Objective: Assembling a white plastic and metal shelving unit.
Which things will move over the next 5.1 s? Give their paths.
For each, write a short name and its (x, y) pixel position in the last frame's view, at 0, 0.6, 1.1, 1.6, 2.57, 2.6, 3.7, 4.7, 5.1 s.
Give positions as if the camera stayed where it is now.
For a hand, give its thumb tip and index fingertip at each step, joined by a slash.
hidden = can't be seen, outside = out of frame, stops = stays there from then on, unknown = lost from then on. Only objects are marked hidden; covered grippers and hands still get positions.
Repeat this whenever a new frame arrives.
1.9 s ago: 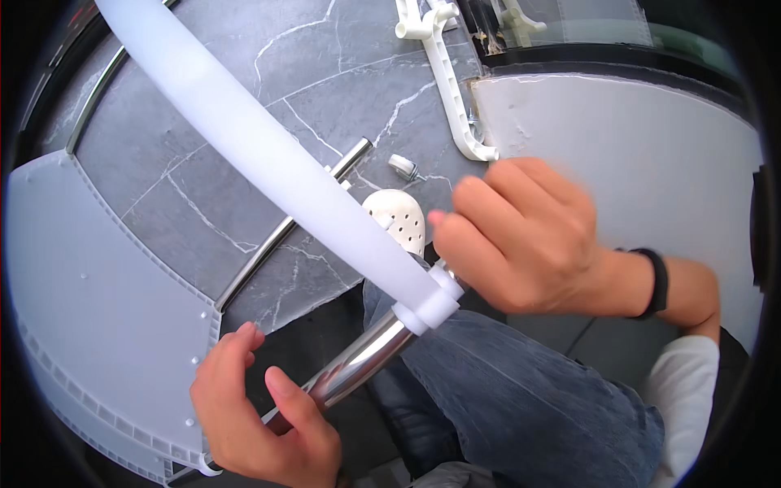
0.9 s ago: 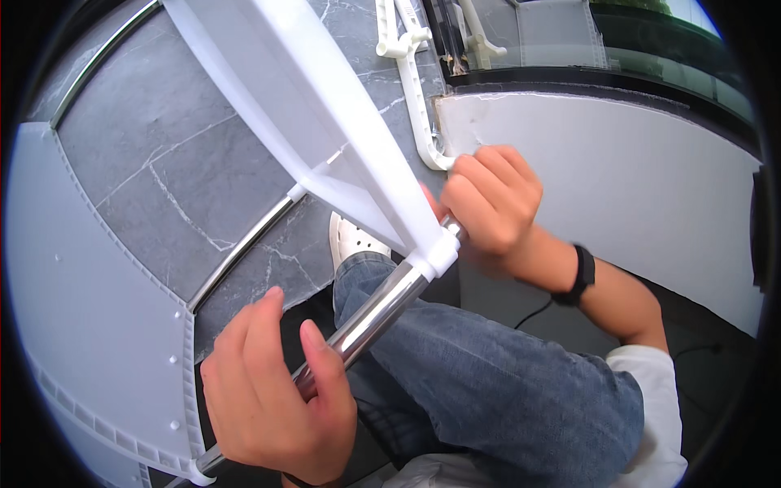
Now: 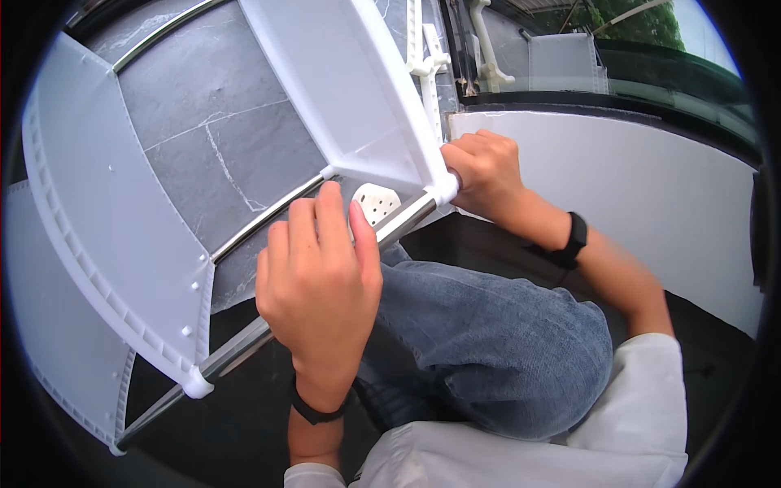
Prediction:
white plastic and metal shelving unit: (134, 226) (117, 196) (111, 239) (130, 240) (133, 281) (128, 286) (132, 257) (134, 225) (124, 218)
left hand: (345, 213)/(332, 195) (328, 204)/(315, 196) (313, 208)/(297, 223) (344, 200)/(327, 219) (349, 194)/(330, 208) (348, 193)/(326, 211) (352, 200)/(340, 212) (348, 199)/(336, 208) (337, 211)/(327, 197)
right hand: (443, 169)/(454, 171) (428, 151)/(439, 154) (424, 180)/(424, 172) (425, 146)/(440, 155) (450, 164)/(456, 156) (452, 172)/(459, 163) (446, 153)/(452, 159) (452, 145)/(448, 131) (404, 258)/(403, 245)

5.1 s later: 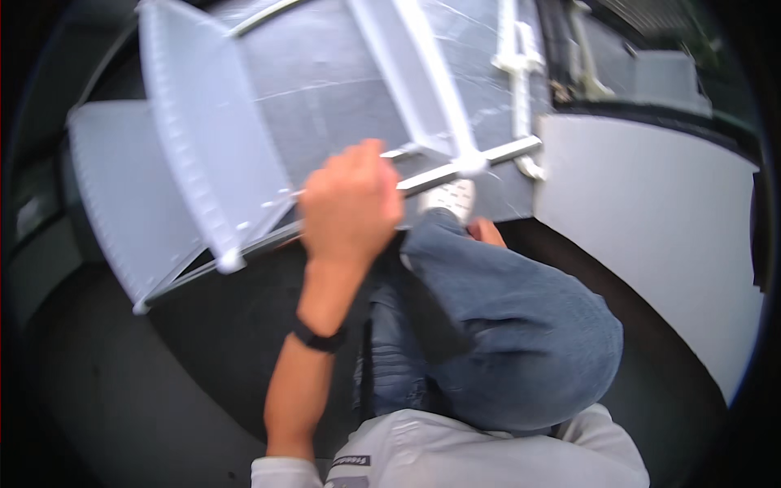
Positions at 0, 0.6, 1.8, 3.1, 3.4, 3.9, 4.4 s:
white plastic and metal shelving unit: (220, 134) (185, 156) (185, 156) (221, 114) stops
left hand: (379, 165)/(376, 154) (294, 248)/(290, 230) (307, 340)/(306, 333) (141, 216)/(133, 227) (133, 224)/(129, 236) (136, 227)/(129, 227) (142, 264)/(156, 255)
right hand: (466, 243)/(469, 231) (517, 290)/(518, 282) (516, 310)/(513, 311) (186, 284)/(193, 269) (180, 283)/(186, 283) (188, 283)/(191, 278) (199, 291)/(213, 276)

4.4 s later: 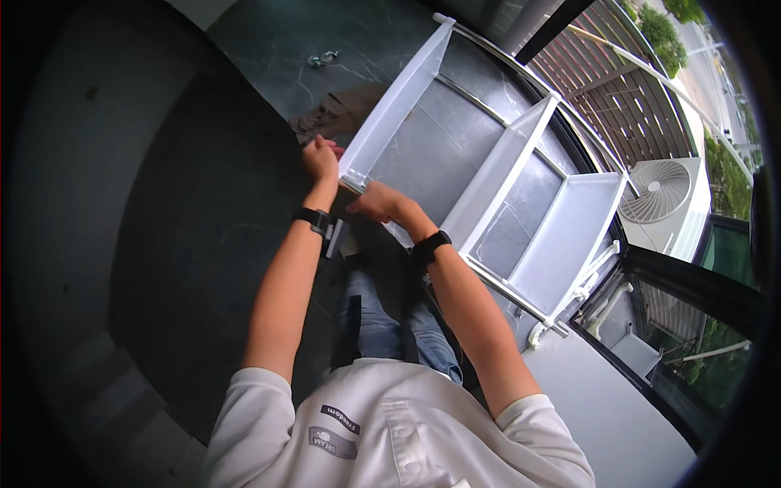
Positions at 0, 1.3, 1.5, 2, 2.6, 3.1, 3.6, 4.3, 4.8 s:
white plastic and metal shelving unit: (500, 181) (498, 196) (501, 192) (488, 191) (492, 186) (508, 191) (510, 189) (501, 181) (493, 183)
left hand: (321, 133)/(336, 145) (340, 111)/(333, 121) (378, 111)/(368, 98) (411, 89)/(398, 74) (411, 82)/(398, 71) (394, 107)/(400, 110) (269, 162)/(275, 163) (421, 243)/(412, 224) (403, 261)/(400, 247)
right hand: (352, 212)/(367, 215) (388, 226)/(393, 212) (375, 226)/(390, 217) (332, 202)/(337, 202) (344, 201)/(348, 202) (380, 211)/(385, 208) (380, 199)/(385, 190) (552, 285)/(569, 300) (577, 279)/(588, 288)

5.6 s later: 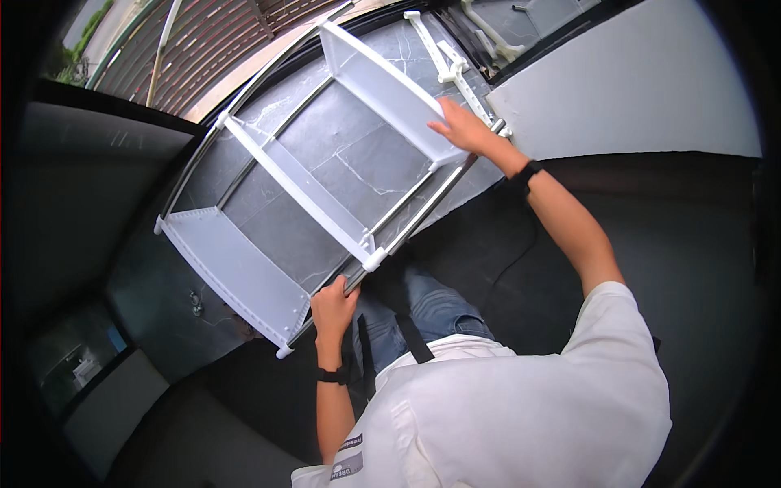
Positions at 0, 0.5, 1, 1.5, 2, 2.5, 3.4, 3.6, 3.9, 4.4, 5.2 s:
white plastic and metal shelving unit: (305, 189) (315, 186) (311, 188) (310, 189) (316, 189) (310, 182) (314, 179) (310, 173) (310, 170) (298, 163) (299, 207)
left hand: (357, 285)/(343, 292) (365, 265)/(344, 276) (369, 265)/(350, 274) (368, 265)/(351, 270) (367, 266)/(349, 275) (359, 263)/(357, 272) (304, 176)/(263, 162) (304, 174)/(263, 164) (349, 241)/(331, 233) (311, 283)/(300, 291) (147, 271)/(136, 288)
right hand: (428, 126)/(438, 109) (428, 120)/(439, 113) (437, 105)/(446, 99) (431, 119)/(443, 121) (437, 101)/(449, 97) (424, 109)/(441, 112) (434, 85)/(449, 86) (425, 94)/(442, 96) (428, 97)/(445, 97) (433, 72)/(445, 80) outside/(442, 3)

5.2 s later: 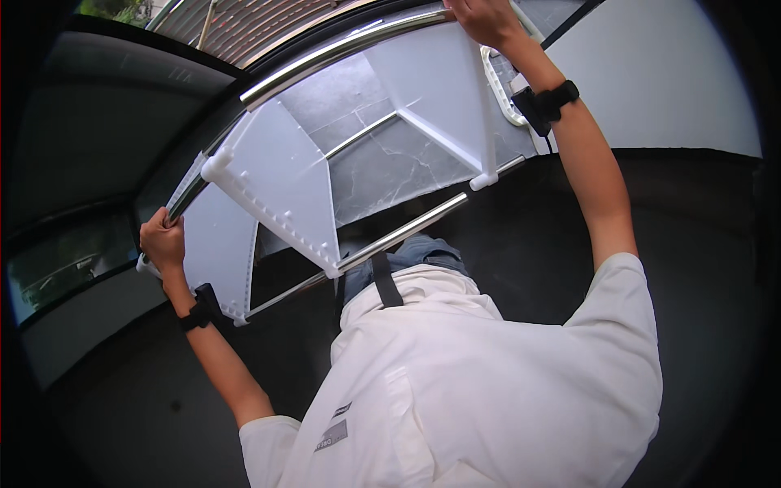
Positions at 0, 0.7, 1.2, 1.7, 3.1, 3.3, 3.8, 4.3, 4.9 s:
white plastic and metal shelving unit: (287, 183) (285, 189) (289, 189) (283, 198) (275, 196) (291, 231) (284, 225) (293, 193) (299, 174)
left hand: (175, 214)/(165, 227) (312, 256)/(304, 253) (310, 256)/(308, 268) (255, 251)/(260, 259) (289, 243)/(278, 257) (255, 244)/(256, 256) (308, 238)/(259, 239) (320, 216)/(298, 212) (323, 204)/(306, 198)
right hand: outside outside/(394, 7) (472, 150)/(485, 160) (501, 117)/(512, 130) (464, 148)/(475, 160) (494, 149)/(498, 155) (449, 98)/(455, 103) (426, 188)/(450, 168) (441, 166)/(455, 159)

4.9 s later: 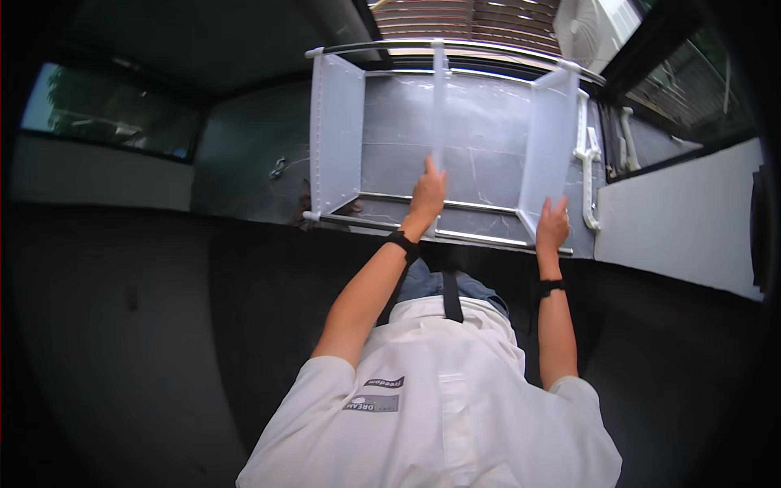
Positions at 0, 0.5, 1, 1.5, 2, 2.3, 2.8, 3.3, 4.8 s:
white plastic and metal shelving unit: (438, 137) (450, 143) (443, 147) (446, 137) (447, 137) (454, 131) (456, 132) (455, 134) (441, 138)
left hand: (442, 172)/(430, 159) (447, 204)/(435, 197) (443, 213)/(430, 212) (441, 186)/(430, 198) (441, 135)/(429, 125) (439, 129)/(428, 122) (446, 130)/(437, 124) (436, 177)/(419, 184) (442, 205)/(431, 208)
right hand: (548, 199)/(559, 200) (549, 196)/(562, 199) (562, 200)/(577, 199) (555, 178)/(568, 182) (545, 185)/(556, 182) (562, 178)/(570, 174) (557, 189)/(567, 193) (561, 198)/(576, 201) (574, 160)/(587, 166)

